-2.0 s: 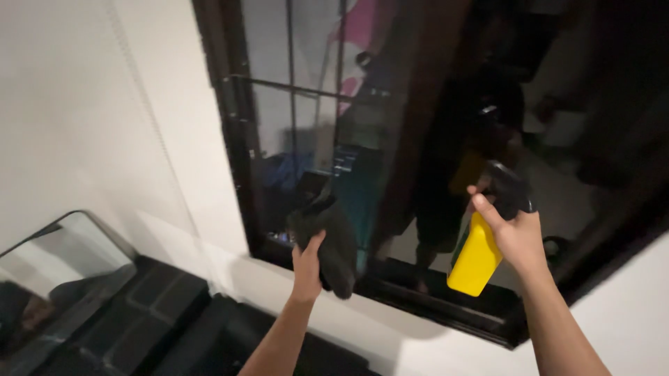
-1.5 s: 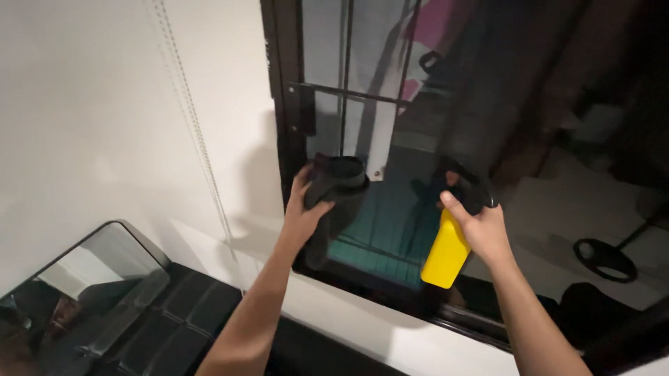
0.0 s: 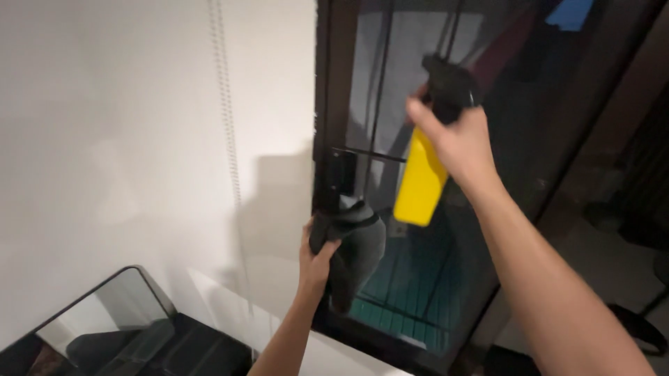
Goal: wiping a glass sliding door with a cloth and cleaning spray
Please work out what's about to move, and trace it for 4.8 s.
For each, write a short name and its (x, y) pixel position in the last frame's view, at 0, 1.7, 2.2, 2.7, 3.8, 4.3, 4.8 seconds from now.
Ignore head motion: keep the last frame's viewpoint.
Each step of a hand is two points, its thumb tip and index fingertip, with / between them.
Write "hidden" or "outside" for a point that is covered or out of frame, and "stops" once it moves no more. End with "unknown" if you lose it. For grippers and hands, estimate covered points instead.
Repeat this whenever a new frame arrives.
dark gray cleaning cloth: (353, 249) (322, 3) (349, 40) (338, 139) (524, 258) (555, 266) (554, 185)
yellow spray bottle with black trigger: (431, 151) (425, 174) (468, 205) (484, 244) outside outside outside
left hand: (335, 240)/(322, 217) outside (380, 28)/(392, 7) (343, 146)/(335, 122) (527, 243)/(522, 216) (542, 248)/(537, 221) (539, 182)/(516, 163)
right hand: (408, 108)/(417, 103) (412, 134)/(414, 128) (461, 167)/(463, 158) (482, 201)/(484, 192) outside outside outside

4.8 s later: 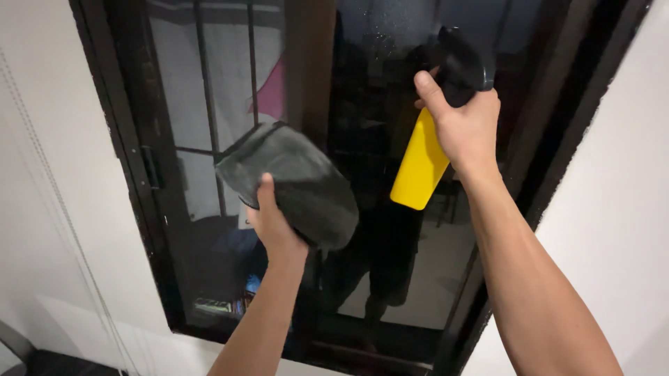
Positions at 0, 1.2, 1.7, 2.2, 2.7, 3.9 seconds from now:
dark gray cleaning cloth: (295, 183) (343, 116) (332, 117) (330, 118) (328, 142) (295, 162)
yellow spray bottle with black trigger: (433, 134) (441, 142) (481, 146) (511, 170) (465, 131) (456, 153)
left hand: (269, 180)/(269, 168) (339, 100)/(331, 95) (328, 106)/(323, 100) (328, 106)/(322, 100) (326, 135)/(318, 126) (283, 155)/(285, 147)
right hand: (419, 77)/(430, 80) (428, 82)/(437, 86) (494, 73)/(498, 82) (522, 109)/(526, 114) (470, 67)/(476, 72) (468, 93)/(472, 97)

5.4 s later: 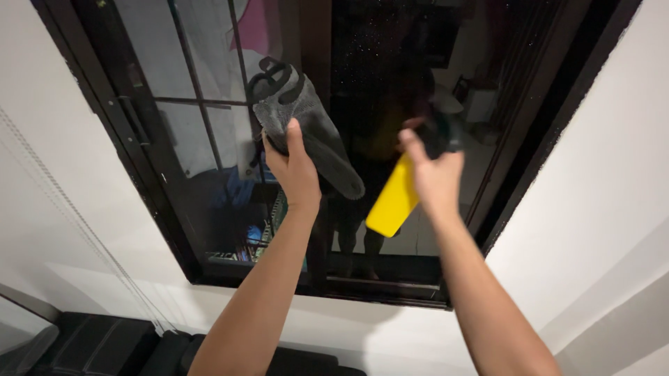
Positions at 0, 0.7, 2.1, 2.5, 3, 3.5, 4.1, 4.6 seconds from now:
dark gray cleaning cloth: (301, 125) (331, 131) (373, 22) (445, 99) (472, 48) (499, 0) outside (527, 21)
yellow spray bottle with black trigger: (406, 180) (530, 139) (540, 127) (549, 150) (564, 134) (574, 142) (578, 139) (568, 154)
left hand: (290, 123)/(281, 111) (313, 130)/(308, 113) (389, 51)/(359, 13) (435, 133)/(476, 99) (471, 75)/(514, 41) (502, 42)/outside outside (533, 55)/(567, 29)
right hand: (408, 134)/(419, 123) (554, 76)/(563, 71) (569, 63)/(577, 55) (569, 90)/(573, 82) (589, 65)/(590, 60) (603, 76)/(601, 74) (606, 73)/(603, 69) (587, 99)/(587, 92)

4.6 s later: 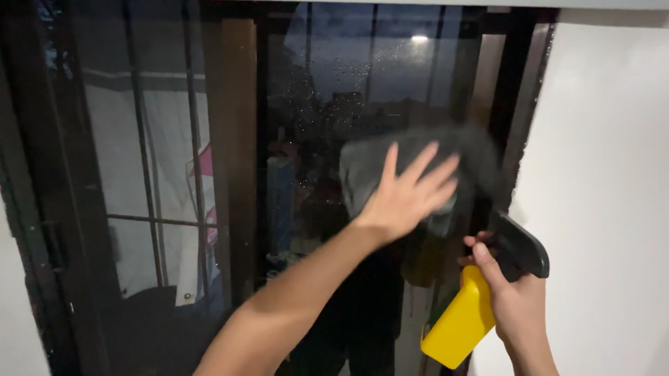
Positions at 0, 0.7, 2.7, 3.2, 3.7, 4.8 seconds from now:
dark gray cleaning cloth: (418, 175) (435, 44) hidden hidden hidden (332, 162)
yellow spray bottle with black trigger: (475, 299) (475, 287) (459, 277) (448, 280) (442, 288) (430, 325)
left hand: (429, 203)/(450, 185) (459, 43)/(486, 9) unknown
right hand: (477, 247)/(478, 238) (476, 235)/(476, 227) (453, 221)/(456, 214) (441, 227)/(443, 223) (433, 233)/(436, 228) (422, 269)/(423, 261)

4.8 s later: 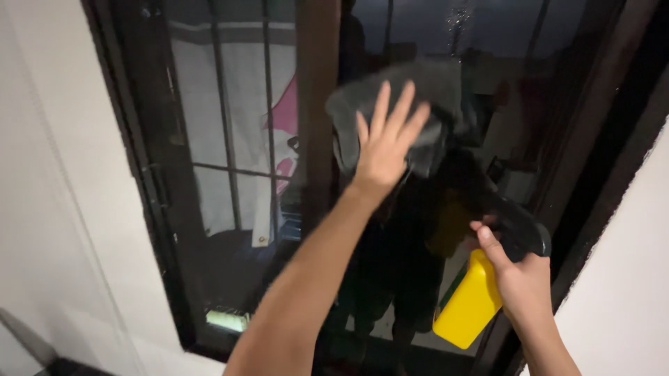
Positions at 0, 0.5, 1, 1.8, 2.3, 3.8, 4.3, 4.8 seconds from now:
dark gray cleaning cloth: (399, 117) hidden hidden (406, 40) (403, 24) hidden hidden hidden
yellow spray bottle with black trigger: (483, 280) (492, 257) (504, 192) (524, 202) (533, 206) (529, 210) (528, 209) (535, 232)
right hand: (482, 227)/(484, 220) (491, 205)/(494, 195) (508, 127)/(514, 120) (528, 138)/(529, 137) (537, 142)/(536, 141) (538, 155)/(540, 151) (538, 157)/(539, 151) (545, 179)/(547, 172)

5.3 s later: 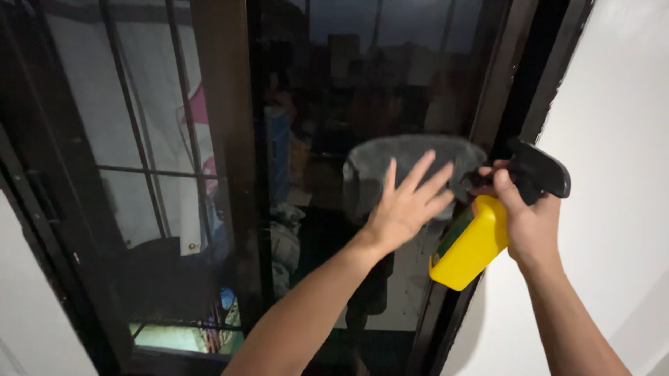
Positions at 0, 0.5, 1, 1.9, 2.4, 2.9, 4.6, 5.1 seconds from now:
dark gray cleaning cloth: (413, 180) (438, 103) outside outside (369, 26) (305, 79) hidden hidden
yellow spray bottle with black trigger: (487, 223) (476, 239) (478, 239) (465, 264) (462, 264) (469, 261) (478, 237) (497, 235)
right hand: (500, 171)/(499, 167) (484, 189)/(475, 179) (479, 192)/(470, 182) (461, 219)/(454, 211) (461, 217)/(457, 211) (474, 216)/(472, 209) (482, 190)/(478, 182) (506, 190)/(505, 184)

